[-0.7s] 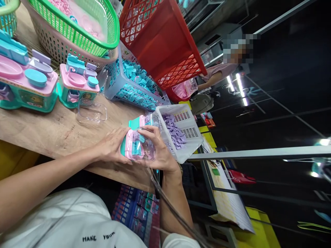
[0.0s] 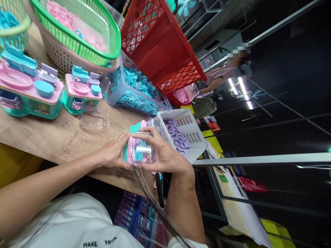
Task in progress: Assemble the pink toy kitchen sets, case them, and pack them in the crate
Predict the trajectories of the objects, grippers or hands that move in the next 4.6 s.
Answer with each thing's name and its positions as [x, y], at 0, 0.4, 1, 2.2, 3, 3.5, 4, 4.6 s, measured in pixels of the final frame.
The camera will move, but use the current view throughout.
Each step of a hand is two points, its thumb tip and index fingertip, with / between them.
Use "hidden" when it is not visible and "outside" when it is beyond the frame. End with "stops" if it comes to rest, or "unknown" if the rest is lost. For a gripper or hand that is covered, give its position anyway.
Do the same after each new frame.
pink and teal toy kitchen set: [134, 151] [136, 151] [137, 150] [138, 150] [139, 147] [134, 140] [135, 125] [136, 129]
pink and teal toy kitchen set: [141, 127] [141, 127] [141, 127] [141, 127] [141, 127] [141, 127] [153, 126] [154, 135]
clear plastic cover: [143, 149] [146, 150] [148, 150] [146, 148] [148, 148] [138, 133] [139, 119] [141, 122]
left hand: [135, 169]/[138, 138] [137, 169]/[139, 138] [137, 169]/[140, 137] [137, 168]/[140, 138] [137, 161]/[142, 134] [128, 146]/[130, 125] [133, 132]/[131, 113] [96, 128]/[97, 124]
right hand: [137, 167]/[131, 136] [137, 166]/[134, 137] [138, 167]/[136, 137] [138, 165]/[131, 135] [133, 163]/[137, 130] [144, 130]/[151, 114] [150, 134]/[154, 126] [159, 151]/[160, 142]

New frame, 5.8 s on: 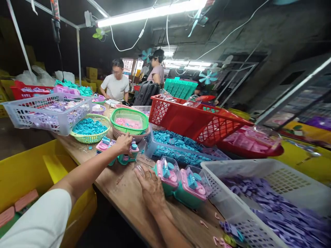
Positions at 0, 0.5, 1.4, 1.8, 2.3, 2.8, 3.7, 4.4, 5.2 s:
pink and teal toy kitchen set: [128, 151] [135, 142] [153, 195] [154, 197] [161, 198] [168, 206] [182, 219] [183, 223] [183, 224]
clear plastic cover: [142, 172] [143, 191] [183, 225] [189, 228] [189, 226] [205, 242] [187, 213] [189, 220] [186, 218]
left hand: [131, 157]/[131, 141] [136, 147]/[132, 131] [154, 201]/[152, 169] [153, 210]/[157, 173] [164, 217]/[160, 174] [174, 231]/[166, 183] outside/[178, 197] outside/[177, 198] outside/[178, 200]
right hand: [145, 185]/[134, 172] [144, 202]/[138, 182] [173, 244]/[180, 202] [181, 242]/[197, 206] outside/[190, 211] outside/[200, 212] [175, 237]/[171, 188] [178, 246]/[174, 193] [174, 238]/[165, 189]

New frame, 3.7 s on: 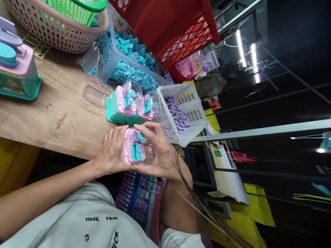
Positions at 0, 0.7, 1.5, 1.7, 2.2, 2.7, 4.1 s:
pink and teal toy kitchen set: [134, 147] [135, 148] [135, 148] [135, 148] [135, 148] [132, 146] [152, 139]
pink and teal toy kitchen set: [17, 68] [17, 68] [17, 68] [17, 68] [17, 68] [17, 68] [26, 83]
clear plastic cover: [144, 146] [145, 149] [142, 149] [140, 147] [143, 148] [138, 146] [158, 133]
clear plastic cover: [98, 92] [98, 92] [98, 92] [98, 92] [98, 92] [98, 92] [97, 139]
left hand: [141, 163]/[131, 127] [141, 168]/[130, 128] [140, 165]/[132, 130] [140, 164]/[131, 131] [142, 168]/[132, 130] [131, 165]/[130, 126] [23, 79]/outside
right hand: [130, 165]/[133, 126] [131, 169]/[134, 129] [130, 167]/[123, 128] [131, 167]/[119, 128] [133, 168]/[126, 127] [130, 163]/[137, 124] [96, 151]/[105, 127]

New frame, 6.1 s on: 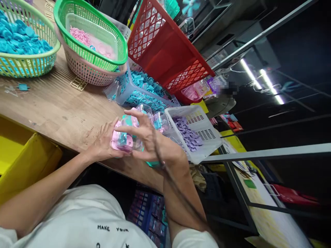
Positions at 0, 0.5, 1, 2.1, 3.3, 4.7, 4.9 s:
pink and teal toy kitchen set: [123, 138] [121, 136] [120, 138] [120, 137] [120, 137] [108, 125] [106, 122]
clear plastic cover: [132, 134] [129, 134] [129, 136] [128, 135] [127, 134] [112, 119] [108, 115]
left hand: [127, 153]/[120, 118] [128, 154]/[120, 120] [128, 154]/[118, 120] [128, 152]/[120, 120] [128, 152]/[119, 122] [111, 137]/[100, 119] [105, 135]/[93, 107]
right hand: [128, 153]/[114, 133] [117, 151]/[114, 120] [120, 152]/[113, 122] [119, 151]/[109, 122] [117, 152]/[104, 124] [125, 109]/[110, 106] [133, 114]/[116, 107]

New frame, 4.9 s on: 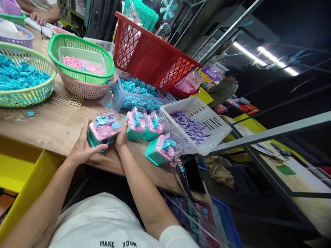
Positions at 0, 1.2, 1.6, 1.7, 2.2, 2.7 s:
pink and teal toy kitchen set: [163, 149] hidden hidden hidden outside outside
pink and teal toy kitchen set: [106, 131] hidden hidden hidden [220, 237] [208, 225]
clear plastic cover: [171, 145] hidden hidden hidden outside outside
clear plastic cover: [108, 125] hidden hidden hidden [225, 234] [212, 225]

